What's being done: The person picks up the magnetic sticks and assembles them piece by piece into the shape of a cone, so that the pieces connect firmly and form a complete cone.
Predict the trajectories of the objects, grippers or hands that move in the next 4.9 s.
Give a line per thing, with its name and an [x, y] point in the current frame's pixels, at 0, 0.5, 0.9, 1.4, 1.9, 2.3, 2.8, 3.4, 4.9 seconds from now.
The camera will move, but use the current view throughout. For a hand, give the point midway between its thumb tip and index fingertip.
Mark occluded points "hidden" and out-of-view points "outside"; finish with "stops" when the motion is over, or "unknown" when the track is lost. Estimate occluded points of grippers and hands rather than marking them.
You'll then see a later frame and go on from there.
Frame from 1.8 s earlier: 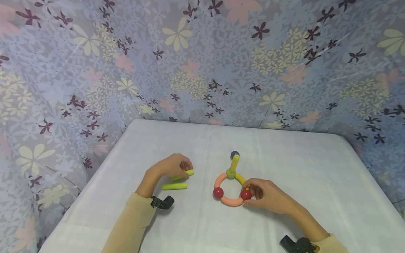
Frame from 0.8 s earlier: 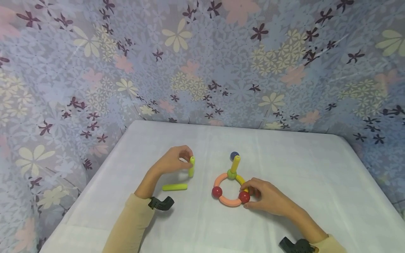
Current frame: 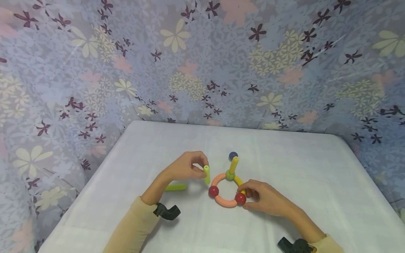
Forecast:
lime green magnetic stick: [207, 175] [212, 180] [213, 180] [213, 179] [210, 170] [212, 167] stops
lime green magnetic stick: [175, 188] [175, 188] [175, 188] [175, 188] [175, 188] [175, 188] [175, 188] [175, 188] [198, 183]
yellow magnetic stick: [234, 165] [233, 166] [233, 165] [234, 165] [238, 171] [240, 176] stops
left hand: [211, 170] [217, 176] [219, 179] [220, 187] [215, 180] [216, 177] [216, 176] [200, 170] [205, 180]
right hand: [245, 198] [245, 195] [244, 191] [244, 191] [247, 192] [246, 193] [245, 185] stops

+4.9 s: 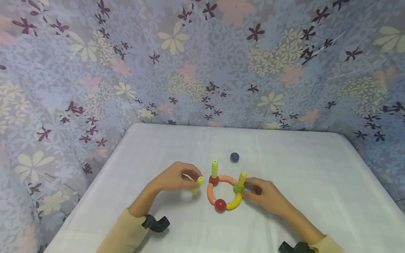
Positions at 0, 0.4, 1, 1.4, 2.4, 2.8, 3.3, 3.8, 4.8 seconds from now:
lime green magnetic stick: [197, 186] [209, 186] [219, 192] [222, 196] stops
blue magnetic ball: [235, 157] [235, 157] [235, 157] [235, 157] [235, 157] [235, 157] [235, 157] [235, 161] [227, 162]
left hand: [205, 182] [216, 182] [224, 189] [227, 194] [221, 172] [220, 174] [220, 173] [220, 173] [224, 177]
right hand: [245, 187] [245, 187] [245, 186] [245, 186] [245, 187] [246, 181] [241, 158] [239, 159] [233, 162]

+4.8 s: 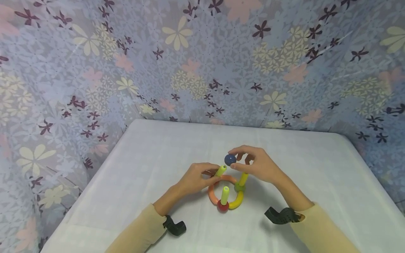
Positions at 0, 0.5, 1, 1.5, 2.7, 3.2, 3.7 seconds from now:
yellow magnetic stick: [243, 179] [243, 179] [243, 178] [235, 178] stops
right hand: [235, 160] [231, 165] [241, 172] [240, 180] [236, 194] [231, 197] [231, 193]

